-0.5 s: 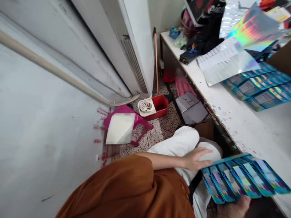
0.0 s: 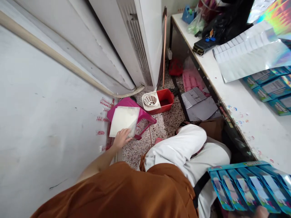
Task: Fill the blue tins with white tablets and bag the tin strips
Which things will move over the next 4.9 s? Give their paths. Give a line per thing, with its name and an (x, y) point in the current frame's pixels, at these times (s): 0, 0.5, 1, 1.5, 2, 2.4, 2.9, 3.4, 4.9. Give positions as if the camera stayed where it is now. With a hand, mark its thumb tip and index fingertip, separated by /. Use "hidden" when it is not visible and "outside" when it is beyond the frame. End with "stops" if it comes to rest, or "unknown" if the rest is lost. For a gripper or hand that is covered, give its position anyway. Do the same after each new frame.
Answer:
strip of blue tins: (253, 189) (242, 186) (247, 186) (249, 187) (257, 190) (244, 189) stops
clear plastic bag: (125, 121) (124, 120) (124, 120) (124, 123) (130, 98) outside hidden outside outside
left hand: (131, 136)/(131, 130) (121, 136)/(125, 134) (124, 134)/(123, 134) (123, 130)/(121, 130) (129, 97)/(126, 98) outside/(290, 142) outside outside outside

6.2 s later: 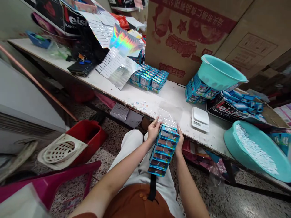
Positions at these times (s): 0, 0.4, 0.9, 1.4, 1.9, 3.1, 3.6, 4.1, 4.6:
strip of blue tins: (164, 150) (165, 152) (164, 146) stops
left hand: (161, 122)/(159, 116) (161, 125)/(157, 119) (158, 131)/(161, 128) (162, 123)/(162, 123) (163, 122)/(164, 123) (161, 132)/(162, 130) (160, 126)/(162, 126) stops
right hand: (176, 130)/(176, 124) (175, 133)/(175, 125) (174, 136)/(174, 130) (178, 131)/(180, 129) (178, 127)/(177, 126) (180, 137)/(178, 133) (177, 131)/(175, 128) (177, 129)/(175, 127) (177, 132)/(175, 129)

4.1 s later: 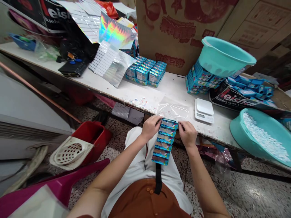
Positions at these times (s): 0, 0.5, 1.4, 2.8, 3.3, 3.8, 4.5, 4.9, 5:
strip of blue tins: (165, 141) (165, 141) (165, 141) (163, 144) (174, 158) (180, 153) (173, 167) stops
clear plastic bag: (173, 110) (175, 112) (172, 113) (172, 116) (177, 124) (176, 129) (170, 132) (167, 130) (167, 130)
left hand: (161, 121)/(163, 119) (161, 121)/(162, 121) (159, 126)/(159, 120) (157, 126)/(159, 122) (163, 136)/(164, 133) (165, 135)/(165, 137) (157, 145)/(155, 148) (158, 137)/(155, 139) (158, 135)/(156, 137)
right hand: (180, 124)/(178, 122) (180, 127)/(178, 124) (175, 129)/(175, 127) (174, 132)/(169, 130) (178, 145)/(173, 149) (181, 143)/(178, 143) (175, 149)/(172, 152) (175, 141)/(175, 141) (176, 140)/(175, 140)

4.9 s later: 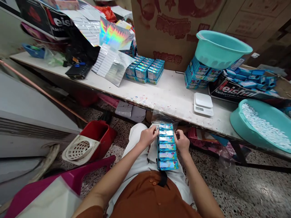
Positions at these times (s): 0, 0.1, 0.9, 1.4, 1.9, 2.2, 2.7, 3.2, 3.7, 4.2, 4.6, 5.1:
strip of blue tins: (167, 147) (167, 147) (167, 147) (167, 147) (167, 147) (167, 147) (167, 147) (167, 147) (167, 147) (167, 147) (170, 153) (170, 158)
clear plastic bag: (166, 123) (166, 123) (167, 126) (165, 127) (166, 130) (167, 132) (168, 128) (169, 128) (170, 127) (169, 129) (170, 132) (170, 133)
left hand: (158, 130)/(156, 132) (158, 128)/(157, 130) (156, 143)/(155, 145) (156, 137)/(155, 138) (157, 142)/(156, 147) (157, 146)/(156, 151) (158, 139)/(157, 132) (163, 120)/(159, 118) (164, 114)/(164, 120) (156, 123)/(154, 119) (161, 146)/(162, 140) (162, 141)/(159, 145)
right hand: (174, 133)/(175, 133) (175, 132)/(175, 133) (175, 147)/(174, 146) (173, 136)/(173, 136) (174, 144)/(174, 148) (175, 147)/(174, 152) (177, 144)/(176, 137) (177, 122)/(176, 121) (180, 116)/(176, 121) (186, 130)/(186, 126) (178, 148)/(177, 141) (180, 144)/(178, 148)

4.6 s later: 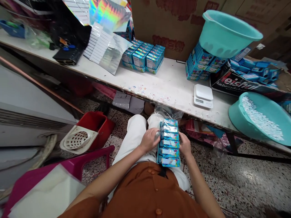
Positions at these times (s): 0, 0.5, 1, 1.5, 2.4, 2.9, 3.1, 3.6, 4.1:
strip of blue tins: (169, 143) (170, 147) (159, 156) (157, 153) (160, 152) (160, 149) (158, 148) (147, 153) (155, 153)
clear plastic bag: (169, 124) (169, 125) (167, 129) (164, 130) (165, 132) (165, 131) (165, 132) (163, 131) (168, 137)
left hand: (159, 137)/(161, 132) (161, 133)/(158, 137) (159, 141)/(157, 143) (156, 140)/(154, 143) (154, 142)/(153, 144) (155, 140)/(155, 135) (154, 122)/(158, 125) (159, 126)/(157, 116) (164, 148)/(159, 129)
right hand: (176, 140)/(176, 132) (179, 136)/(176, 139) (178, 144)/(176, 146) (174, 142)/(173, 147) (177, 142)/(176, 142) (180, 131)/(174, 130) (176, 121)/(163, 123) (174, 135)/(174, 121) (174, 152)/(168, 139)

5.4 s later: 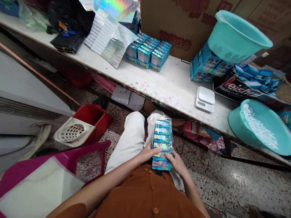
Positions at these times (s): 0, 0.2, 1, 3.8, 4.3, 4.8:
strip of blue tins: (162, 144) (161, 141) (161, 141) (162, 136) (168, 137) (166, 137)
clear plastic bag: (162, 137) (161, 134) (161, 128) (163, 127) (170, 130) (167, 128)
left hand: (164, 149)/(163, 141) (161, 151)/(158, 136) (153, 107)/(151, 111) (161, 149)/(157, 137) (166, 149)/(163, 138) (164, 154)/(161, 135)
right hand: (167, 154)/(165, 146) (170, 149)/(172, 138) (163, 147)/(168, 133) unknown

